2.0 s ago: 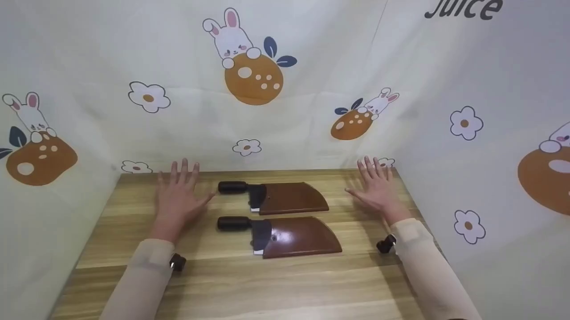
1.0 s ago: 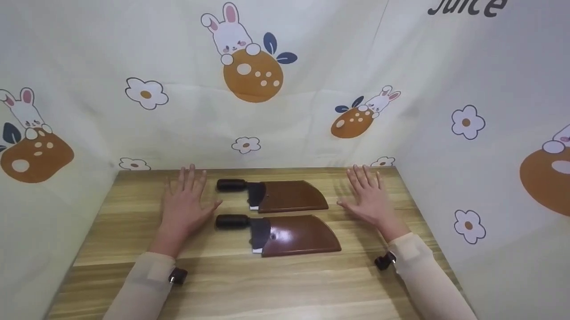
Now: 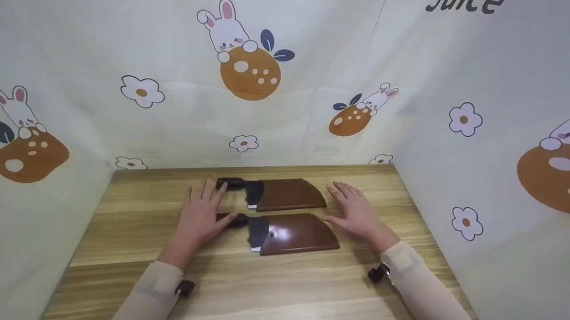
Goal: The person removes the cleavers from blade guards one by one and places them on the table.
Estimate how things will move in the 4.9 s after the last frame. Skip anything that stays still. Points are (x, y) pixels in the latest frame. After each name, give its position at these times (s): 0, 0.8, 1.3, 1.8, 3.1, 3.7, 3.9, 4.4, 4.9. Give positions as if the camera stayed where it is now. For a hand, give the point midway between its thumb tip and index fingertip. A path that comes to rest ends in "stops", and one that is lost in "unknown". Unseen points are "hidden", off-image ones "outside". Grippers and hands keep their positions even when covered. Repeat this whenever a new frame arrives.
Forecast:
left hand: (227, 201) (237, 213) (242, 221) stops
right hand: (323, 204) (306, 221) (294, 231) (287, 237) stops

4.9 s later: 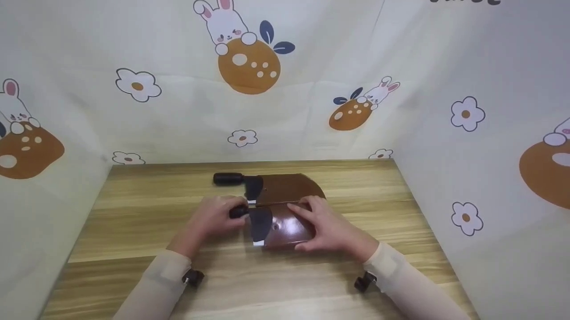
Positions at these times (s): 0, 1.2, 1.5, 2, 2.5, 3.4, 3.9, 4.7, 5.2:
brown leather blade guard: (302, 227) (313, 224) (313, 224) (315, 225) (316, 225) (321, 226) stops
left hand: (244, 215) (232, 216) (231, 217) (233, 217) (234, 218) (229, 218) (231, 218) (229, 218) (226, 217)
right hand: (288, 229) (301, 226) (302, 226) (304, 227) (305, 227) (311, 228) stops

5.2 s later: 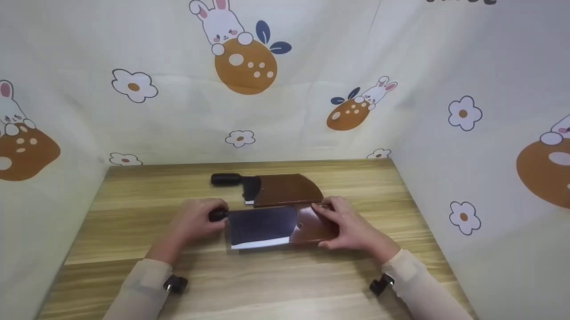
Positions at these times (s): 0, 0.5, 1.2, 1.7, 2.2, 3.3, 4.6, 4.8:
black-handled cleaver: (248, 226) (248, 226) (244, 226) (244, 226) (241, 226) stops
brown leather blade guard: (322, 226) (326, 229) (329, 225) (331, 226) (334, 225) (343, 232) (334, 226) (335, 227)
left hand: (223, 218) (223, 218) (219, 218) (218, 219) (215, 218) (209, 220) (215, 222) (215, 222)
right hand: (312, 228) (311, 229) (316, 227) (316, 227) (321, 227) (330, 226) (326, 230) (326, 230)

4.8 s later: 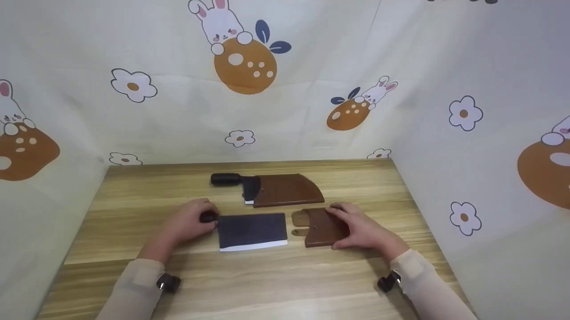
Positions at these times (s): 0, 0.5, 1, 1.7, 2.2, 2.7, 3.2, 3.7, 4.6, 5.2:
left hand: (215, 222) (215, 220) (217, 212) (231, 184) (239, 178) stops
right hand: (326, 230) (326, 230) (325, 219) (301, 199) (285, 192) (275, 193) (272, 195) (271, 194) (273, 192) (275, 191)

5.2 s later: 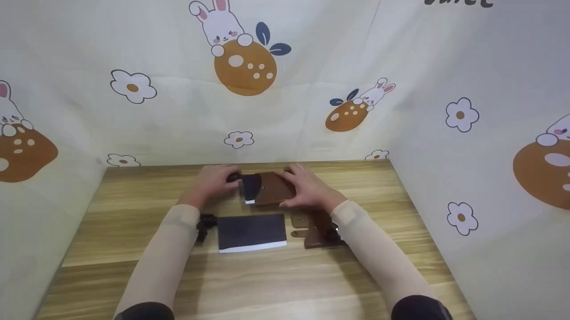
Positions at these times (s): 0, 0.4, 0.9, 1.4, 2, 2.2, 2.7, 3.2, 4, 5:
brown leather blade guard: (286, 189) (289, 187) (290, 187) (290, 187) (291, 187) (291, 187) (296, 188) (299, 189) (301, 188) (306, 188)
left hand: (237, 181) (233, 180) (235, 180) (234, 178) (232, 181) (233, 180) (228, 181) (228, 183) (224, 183) (219, 183)
right hand: (274, 192) (279, 190) (281, 189) (281, 189) (282, 190) (282, 190) (286, 189) (289, 191) (291, 191) (297, 190)

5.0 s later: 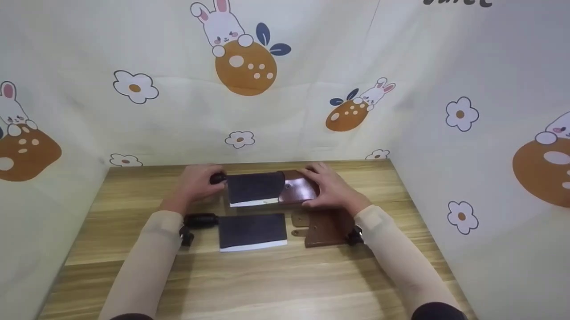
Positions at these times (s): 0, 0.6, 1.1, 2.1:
brown leather blade guard: (306, 188) (310, 186) (315, 184) (325, 182)
left hand: (220, 182) (218, 182) (214, 181) (209, 182)
right hand: (297, 190) (301, 188) (308, 185) (317, 184)

